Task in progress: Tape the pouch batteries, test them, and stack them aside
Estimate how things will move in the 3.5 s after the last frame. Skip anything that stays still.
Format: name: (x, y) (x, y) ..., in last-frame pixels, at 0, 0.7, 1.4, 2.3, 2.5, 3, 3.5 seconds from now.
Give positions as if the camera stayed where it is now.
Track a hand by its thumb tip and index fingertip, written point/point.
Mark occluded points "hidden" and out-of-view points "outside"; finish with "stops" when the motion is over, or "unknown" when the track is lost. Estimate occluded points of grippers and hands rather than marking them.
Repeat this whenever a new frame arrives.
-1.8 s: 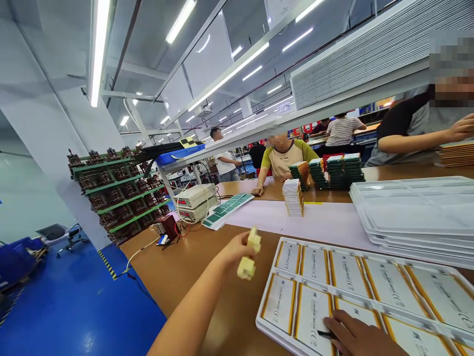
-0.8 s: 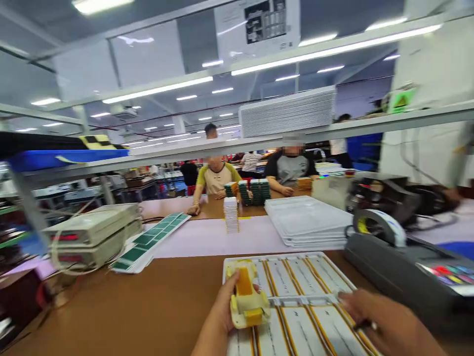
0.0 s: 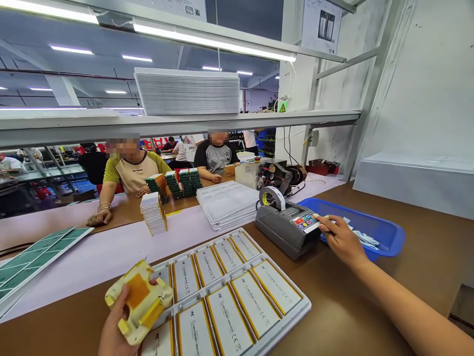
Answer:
thin black pick tool: hidden hidden hidden (325, 231) (330, 236) (343, 250) (249, 290)
double-sided tape strip: hidden hidden (286, 298) (280, 291) stops
double-sided tape strip: hidden hidden hidden hidden (317, 237) (317, 241) (262, 316)
left hand: (136, 291)/(134, 278) (139, 288)/(142, 274) (139, 285)/(148, 274) (139, 285)/(148, 273) (138, 286)/(145, 275) (136, 290)/(146, 278) (138, 290)/(150, 280)

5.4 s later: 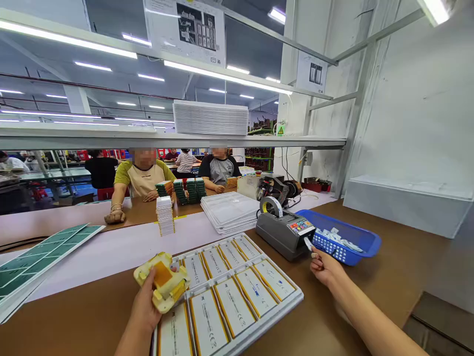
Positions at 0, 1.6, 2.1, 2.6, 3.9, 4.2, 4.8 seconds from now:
yellow plastic battery jig: (162, 281) (165, 281) (163, 281) (161, 286) (164, 294) stops
thin black pick tool: hidden hidden (320, 235) (332, 246) (202, 314) stops
double-sided tape strip: (308, 243) (234, 307) stops
double-sided tape strip: hidden hidden (312, 244) (310, 243) (211, 337) stops
left hand: (161, 267)/(166, 263) (163, 268)/(168, 262) (163, 268)/(168, 262) (160, 270)/(165, 265) (156, 278)/(169, 278) stops
right hand: (314, 239)/(316, 251) (314, 223)/(309, 222) (316, 231)/(310, 231) (310, 237)/(315, 247) (206, 314)/(197, 313) stops

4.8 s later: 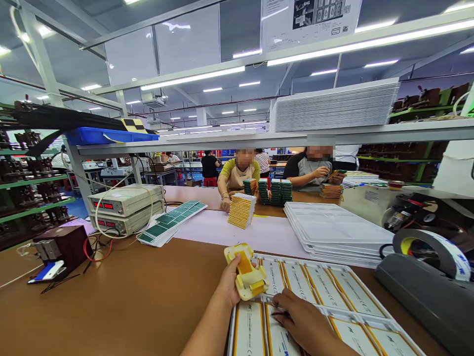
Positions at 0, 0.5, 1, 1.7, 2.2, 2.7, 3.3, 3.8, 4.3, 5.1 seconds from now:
yellow plastic battery jig: (247, 271) (246, 271) (246, 271) (246, 271) (247, 271) (250, 270) (247, 256) (247, 256) (246, 257) (234, 261)
thin black pick tool: (279, 313) (280, 314) (279, 313) (279, 312) (279, 311) (287, 310) outside hidden hidden (257, 300)
double-sided tape strip: hidden hidden hidden hidden hidden hidden hidden outside (426, 351) (256, 337)
left hand: (241, 253)/(251, 261) (241, 253)/(251, 261) (242, 254)/(251, 262) (241, 254)/(252, 261) (242, 253)/(250, 259) (244, 255)/(252, 260) (250, 250)/(251, 241) (248, 247)/(252, 240) (247, 250)/(252, 247) (227, 250)/(235, 247)
right hand: (283, 313)/(275, 310) (281, 313)/(275, 310) (282, 313)/(275, 309) (284, 313)/(276, 310) (283, 314)/(275, 309) (285, 307)/(276, 305) outside outside unknown

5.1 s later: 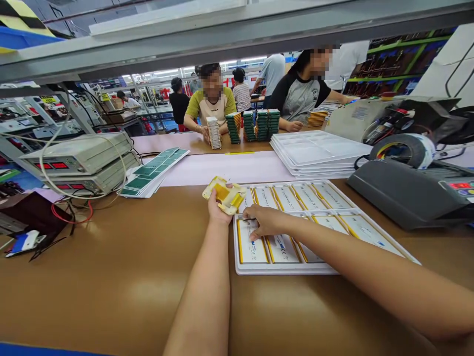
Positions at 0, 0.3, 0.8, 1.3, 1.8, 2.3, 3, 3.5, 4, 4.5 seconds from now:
thin black pick tool: (250, 220) (250, 219) (246, 217) (254, 234) (257, 229) hidden hidden hidden hidden hidden
white tape backing papers: hidden hidden hidden hidden hidden (269, 237) (281, 233) stops
right hand: (251, 240)/(245, 221) (249, 223)/(247, 218) (248, 220)/(245, 221) (255, 230)/(256, 230) (256, 227)/(260, 228) (266, 230)/(271, 226) (278, 227)/(281, 222) (279, 227)/(282, 223) (279, 230)/(282, 226) (277, 228)/(279, 223)

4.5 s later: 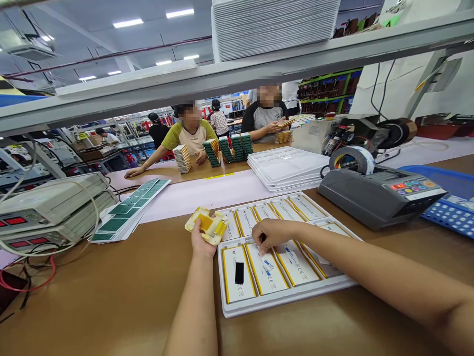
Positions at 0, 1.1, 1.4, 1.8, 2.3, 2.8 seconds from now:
white tape backing papers: (265, 260) (295, 250) (296, 252) (314, 241) (324, 248) (339, 232)
right hand: (264, 255)/(265, 249) (291, 245)/(292, 239) (291, 247)/(292, 242) (310, 238)/(312, 232) (319, 243)/(321, 238) (334, 230)/(335, 226)

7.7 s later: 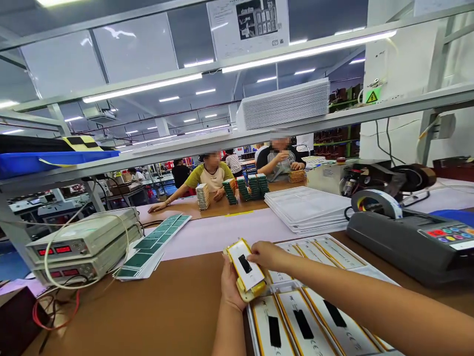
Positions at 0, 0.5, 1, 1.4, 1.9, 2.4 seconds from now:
silver pouch battery with yellow edges: (339, 254) (339, 254) (339, 254) (339, 248) (265, 248) (243, 265)
right hand: (252, 252)/(256, 255) (348, 240)/(352, 241) (346, 241)/(351, 247) (337, 238)/(347, 248) (270, 241)/(272, 247) (292, 252)/(294, 257)

